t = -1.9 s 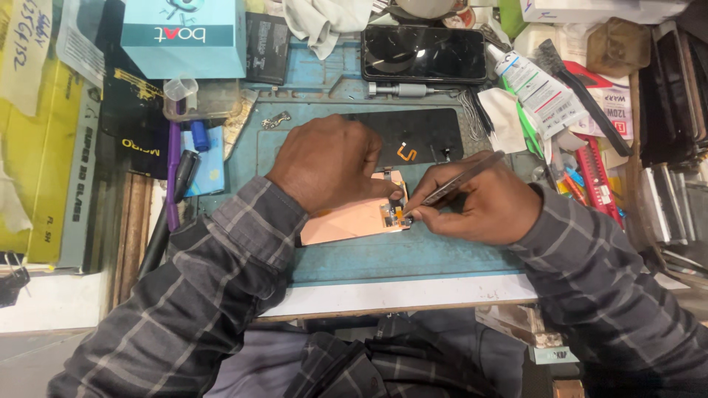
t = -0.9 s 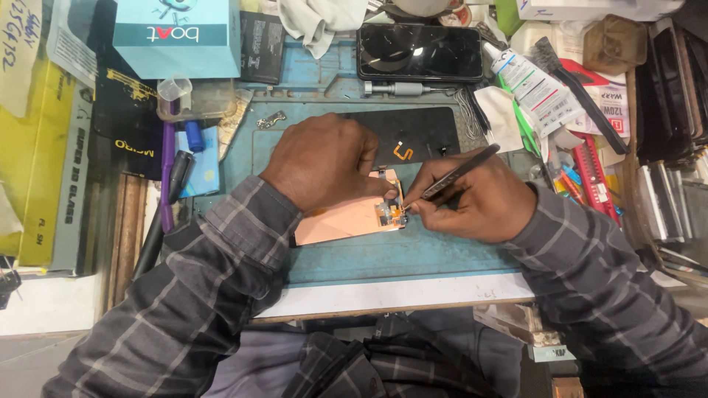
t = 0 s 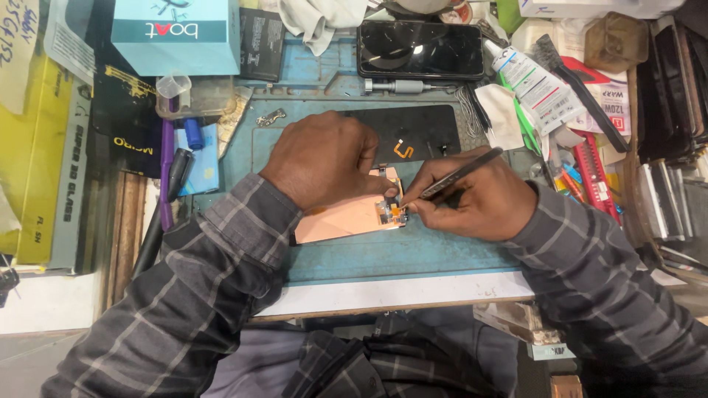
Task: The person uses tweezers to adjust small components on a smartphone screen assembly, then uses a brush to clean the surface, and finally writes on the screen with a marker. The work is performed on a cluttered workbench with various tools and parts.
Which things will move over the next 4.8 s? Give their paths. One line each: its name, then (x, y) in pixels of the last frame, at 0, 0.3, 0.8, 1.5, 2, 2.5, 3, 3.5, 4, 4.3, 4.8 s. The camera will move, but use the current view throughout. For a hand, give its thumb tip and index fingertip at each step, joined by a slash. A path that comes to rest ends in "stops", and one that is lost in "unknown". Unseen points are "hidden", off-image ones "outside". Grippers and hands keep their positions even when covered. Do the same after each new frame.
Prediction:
metal tweezers: (454, 177) (456, 173) (455, 172) (454, 175) (454, 175) (457, 175) (480, 152) (457, 174) (445, 169) (457, 168) (464, 167)
left hand: (391, 196)/(348, 178) (392, 196)/(348, 177) (391, 195)/(350, 177) (391, 198)/(347, 179) (391, 198)/(347, 177) (390, 196)/(349, 178) (380, 182)/(346, 172) (300, 61)/(273, 61) (182, 101)/(183, 104) (170, 104)/(175, 105) (194, 121)/(164, 103)
right hand: (414, 210)/(411, 200) (418, 201)/(418, 194) (418, 206)/(420, 194) (418, 204)/(418, 194) (416, 206)/(418, 196) (417, 208)/(419, 198) (461, 162)/(455, 162) (449, 200)/(494, 189) (446, 191)/(499, 178) (451, 191)/(502, 179) (456, 180)/(506, 166)

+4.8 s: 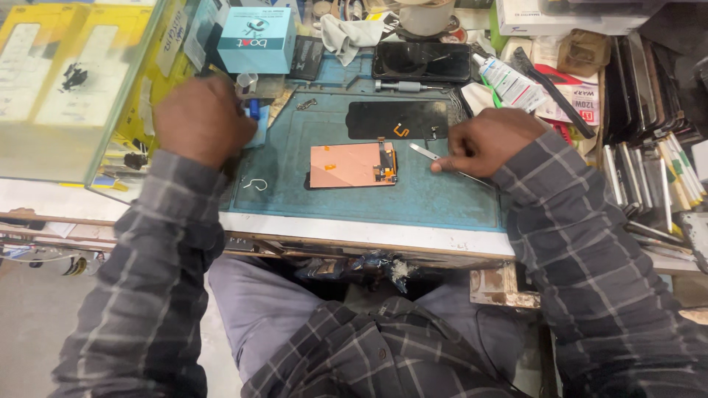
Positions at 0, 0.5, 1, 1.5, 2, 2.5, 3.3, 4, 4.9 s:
metal tweezers: (442, 163) (426, 161) (406, 158) (406, 158) hidden hidden hidden hidden hidden
black marker pen: hidden (388, 128) (396, 107) (405, 132) (350, 109) (348, 148) (343, 147) (344, 143) (345, 133)
left hand: (247, 117)/(230, 104) (396, 139)/(394, 119) (402, 115)/(406, 99) (290, 186)/(293, 190) (307, 183)/(293, 172) (313, 188)/(301, 177) stops
right hand: (436, 172)/(478, 163) (402, 149)/(392, 129) (421, 130)/(410, 102) (420, 137)/(411, 106) (337, 134)/(333, 124) (337, 178)/(336, 170) (334, 173)/(337, 168) (334, 169)/(340, 165) (335, 159)/(341, 153)

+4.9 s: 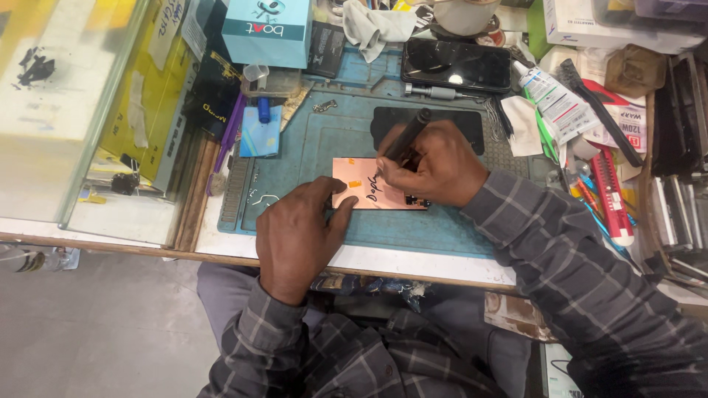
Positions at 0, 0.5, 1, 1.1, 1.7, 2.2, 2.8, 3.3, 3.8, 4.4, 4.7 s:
black marker pen: (403, 142) (407, 141) (406, 152) (406, 155) (410, 145) (411, 144) (411, 141) (414, 137) (415, 134) (420, 126) (432, 122)
right hand: (381, 167)/(388, 161) (385, 170)/(390, 169) (389, 181)/(392, 174) (392, 184)/(397, 179) (391, 176)/(396, 175) (390, 173)/(395, 170) (390, 168)/(396, 165) (390, 161)/(395, 157) (391, 155)/(396, 152) (395, 150)/(403, 151) (402, 140)/(411, 141)

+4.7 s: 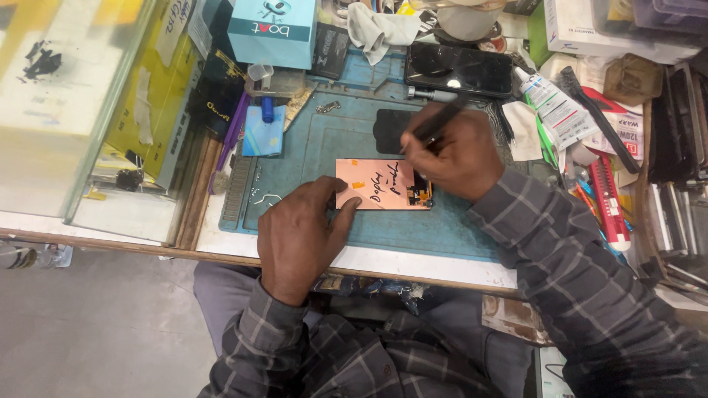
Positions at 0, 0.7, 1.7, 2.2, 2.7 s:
black marker pen: (434, 124) (433, 201) (390, 179) (237, 104) (287, 118)
black marker cap: hidden (344, 178) (330, 189) hidden hidden
left hand: (353, 201)/(338, 189) (330, 162)/(338, 151) (345, 197)/(339, 178) (243, 145)/(221, 132) (289, 168)/(283, 159)
right hand: (405, 140)/(413, 142) (415, 209)/(415, 188) (419, 193)/(418, 149) (413, 170)/(414, 164) (498, 148)/(509, 144)

